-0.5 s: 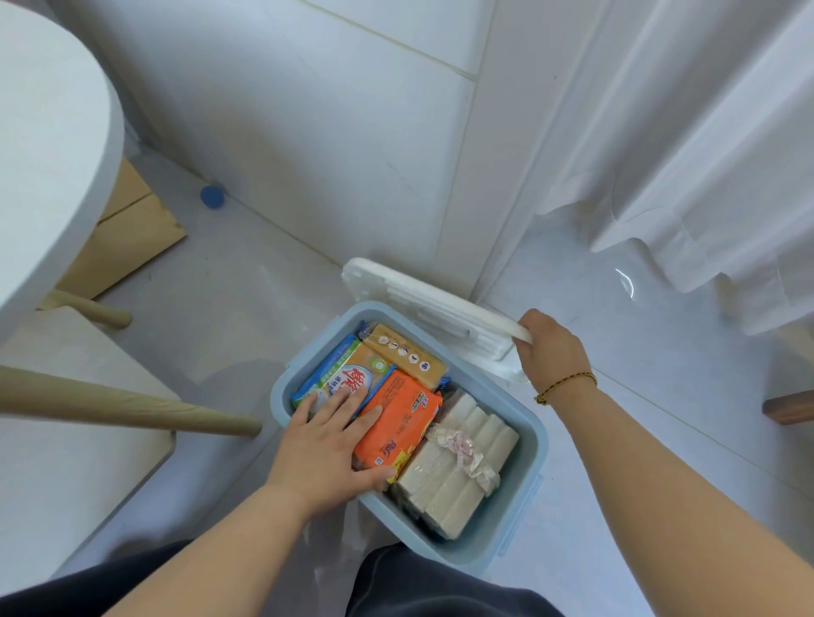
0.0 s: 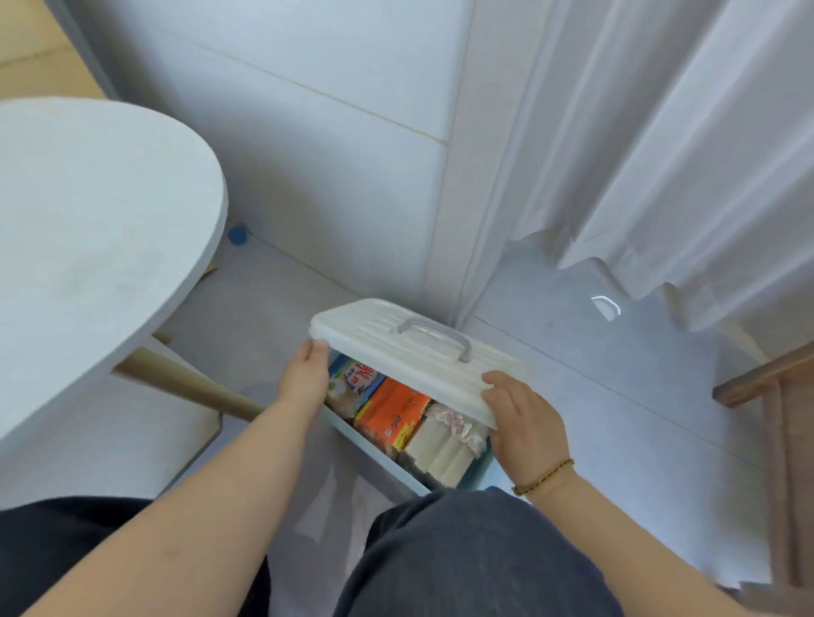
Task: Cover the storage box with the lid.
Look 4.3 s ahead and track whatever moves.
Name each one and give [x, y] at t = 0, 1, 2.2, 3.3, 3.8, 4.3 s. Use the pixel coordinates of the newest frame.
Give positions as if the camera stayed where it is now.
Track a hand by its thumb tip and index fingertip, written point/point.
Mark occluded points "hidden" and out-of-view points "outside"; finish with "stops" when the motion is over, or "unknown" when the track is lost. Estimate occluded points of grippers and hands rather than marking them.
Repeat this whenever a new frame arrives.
white box lid with gray handle: [417, 354] [415, 389] [423, 376] stops
light blue storage box: [401, 433] [410, 417] [419, 398] stops
left hand: [320, 339]/[321, 341] [378, 420]/[367, 421] [370, 381]/[305, 364] [351, 346]/[342, 341] [343, 338]/[338, 330] [336, 344]/[341, 319]
right hand: [489, 473]/[480, 405] [460, 452]/[474, 460] [485, 436]/[519, 416] [500, 412]/[523, 412] [507, 410]/[527, 405] [505, 408]/[519, 413]

